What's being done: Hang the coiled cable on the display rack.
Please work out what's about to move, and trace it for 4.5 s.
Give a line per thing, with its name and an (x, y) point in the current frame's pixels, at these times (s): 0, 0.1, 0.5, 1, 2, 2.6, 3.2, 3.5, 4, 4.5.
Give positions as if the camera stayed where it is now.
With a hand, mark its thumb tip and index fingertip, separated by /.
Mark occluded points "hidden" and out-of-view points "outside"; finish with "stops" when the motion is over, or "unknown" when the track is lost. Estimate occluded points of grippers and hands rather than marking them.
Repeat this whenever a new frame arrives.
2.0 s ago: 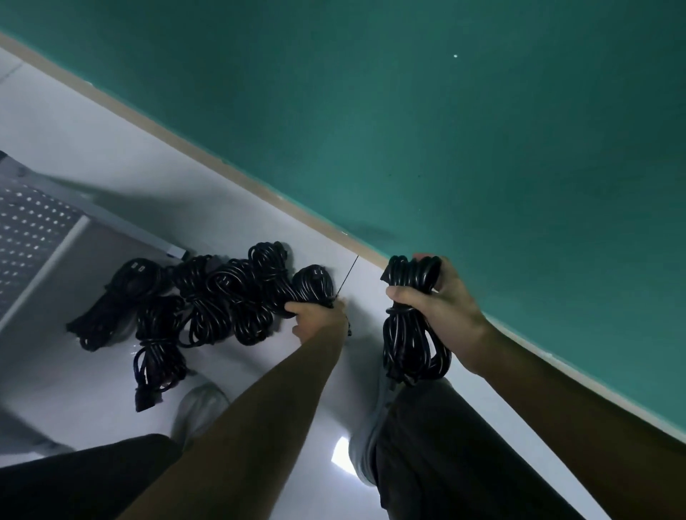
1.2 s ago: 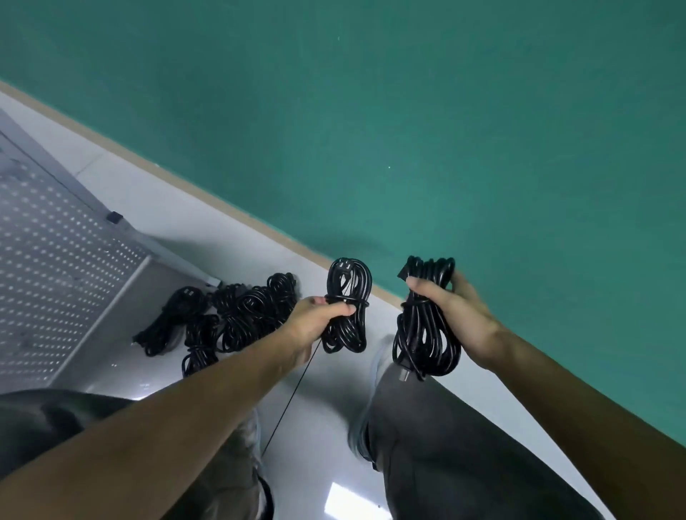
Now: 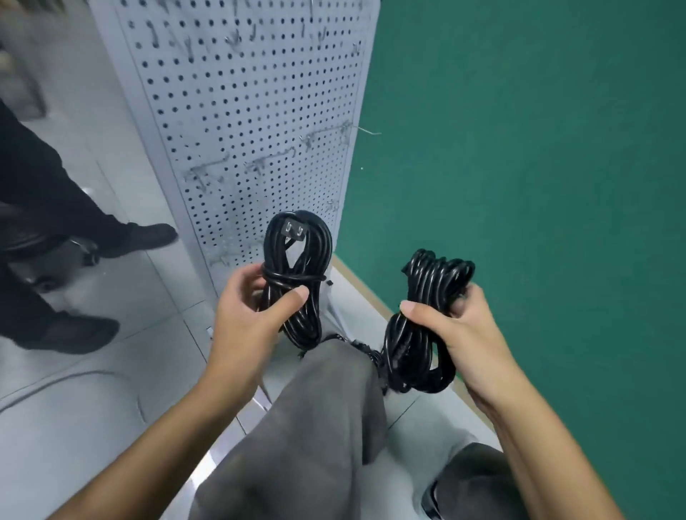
coiled black power cable: (428, 319) (415, 292) (375, 227) (372, 191) (360, 151) (320, 13) (300, 20) (284, 44) (264, 61) (264, 61)
coiled black power cable: (296, 279) (269, 250) (217, 122) outside outside (193, 16) (194, 18) (191, 18) (194, 30) (194, 30)
left hand: (302, 289)/(280, 266) (278, 261)/(251, 236) (230, 131)/(187, 104) outside outside (240, 33)/(165, 2) (246, 35)/(168, 15) (246, 42)/(160, 13) (244, 104)/(191, 83) (344, 227)/(335, 218)
right hand: (403, 308)/(430, 281) (385, 279)/(415, 249) (341, 199)/(378, 170) (340, 156)/(375, 138) (323, 110)/(358, 90) outside outside (242, 16)/outside (275, 49)/(314, 4) (394, 215)/(400, 195)

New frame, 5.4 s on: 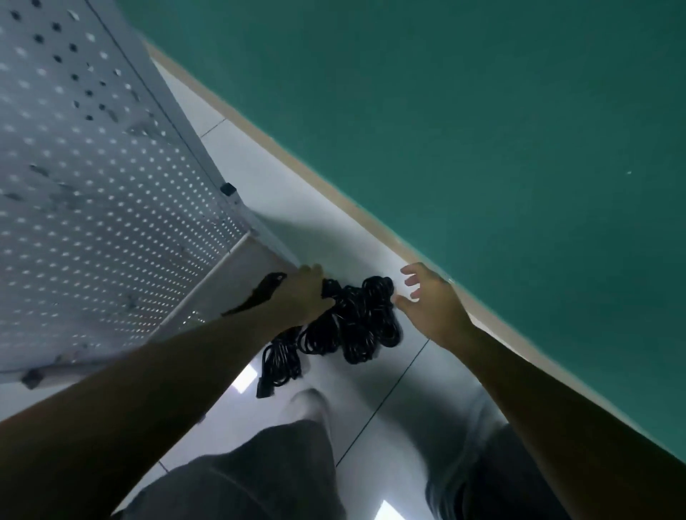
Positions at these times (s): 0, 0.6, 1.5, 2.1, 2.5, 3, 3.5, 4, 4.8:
coiled black power cable: (320, 322) (321, 320) (316, 274) hidden hidden hidden hidden hidden hidden
coiled black power cable: (382, 309) (381, 308) (413, 290) hidden hidden hidden hidden hidden hidden
left hand: (334, 297)/(318, 279) (335, 314)/(303, 281) (322, 285)/(293, 240) unknown
right hand: (393, 297)/(401, 274) (368, 311)/(386, 304) (397, 290)/(408, 279) unknown

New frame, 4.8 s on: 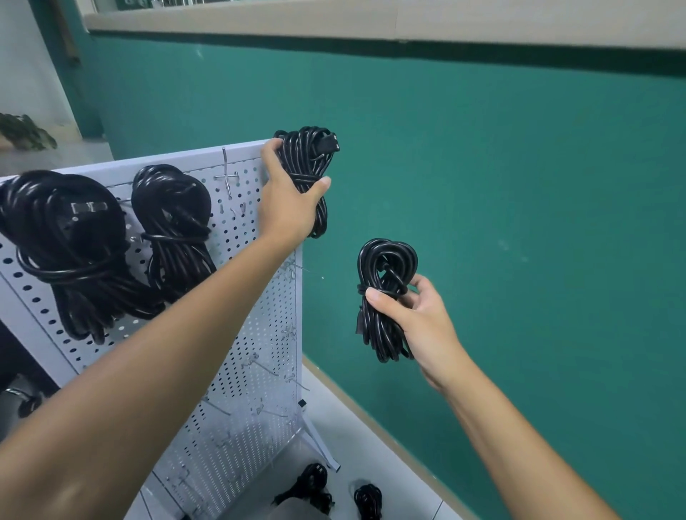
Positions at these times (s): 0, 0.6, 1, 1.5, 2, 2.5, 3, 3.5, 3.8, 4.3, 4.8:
coiled black power cable: (386, 297) (360, 291) (337, 298) (333, 283) (318, 284) (304, 283) stops
coiled black power cable: (323, 504) (323, 504) (323, 504) (323, 504) (323, 504) (323, 504) (323, 504) (323, 504) (323, 504) (324, 510) (335, 485)
coiled black power cable: (368, 502) (368, 502) (368, 502) (368, 502) (368, 502) (368, 502) (368, 502) (368, 502) (368, 502) (370, 519) (374, 501)
left hand: (322, 177)/(282, 145) (297, 286)/(282, 269) (279, 350)/(273, 338) (293, 331)/(287, 323) (288, 334)/(282, 329) (281, 337)/(276, 332) (324, 403)/(320, 396) (321, 490)/(313, 496) (318, 517)/(311, 516) outside (336, 493)/(333, 488)
right hand: (370, 291)/(387, 273) (348, 299)/(365, 273) (333, 307)/(346, 291) (333, 298)/(344, 281) (318, 293)/(330, 278) (306, 296)/(314, 279) (356, 354)/(359, 342) (377, 455)/(378, 442) (370, 485)/(374, 470) outside/(373, 516) (370, 500)/(379, 499)

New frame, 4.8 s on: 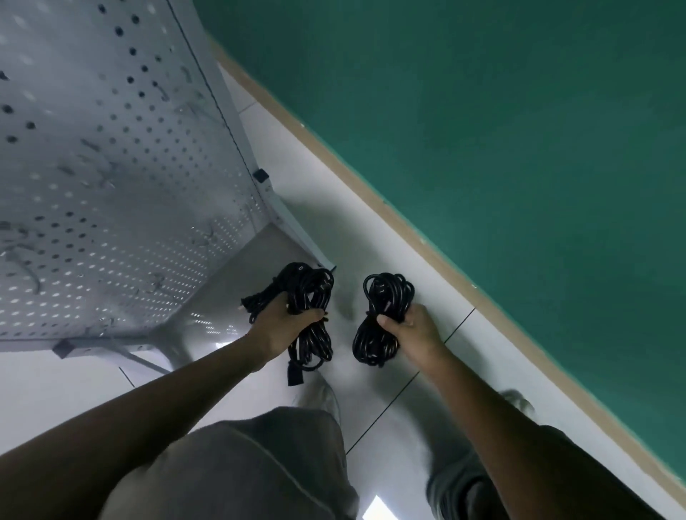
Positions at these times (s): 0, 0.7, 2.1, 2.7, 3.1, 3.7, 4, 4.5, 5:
coiled black power cable: (382, 318) hidden hidden hidden hidden hidden hidden hidden outside

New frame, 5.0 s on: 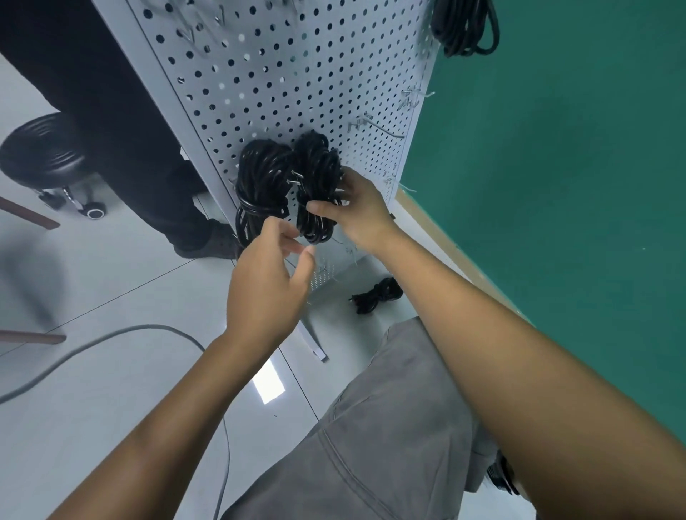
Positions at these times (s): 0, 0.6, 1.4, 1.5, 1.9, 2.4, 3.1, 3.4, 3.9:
coiled black power cable: (376, 295) (376, 295) (383, 291) (380, 292) (392, 303) (420, 274) (392, 233) (386, 228) (359, 223)
left hand: (310, 244)/(298, 233) (377, 294)/(368, 293) (381, 302)/(375, 300) (381, 306)/(370, 297) (399, 314)/(385, 316) (428, 289)/(413, 292) (411, 257)/(388, 239) (403, 244)/(377, 234) (371, 250)/(343, 237)
right hand: (309, 206)/(323, 180) (424, 273)/(429, 257) (452, 298)/(453, 290) (451, 300)/(451, 291) (454, 302)/(454, 294) (483, 279)/(484, 268) (495, 285)/(497, 272) stops

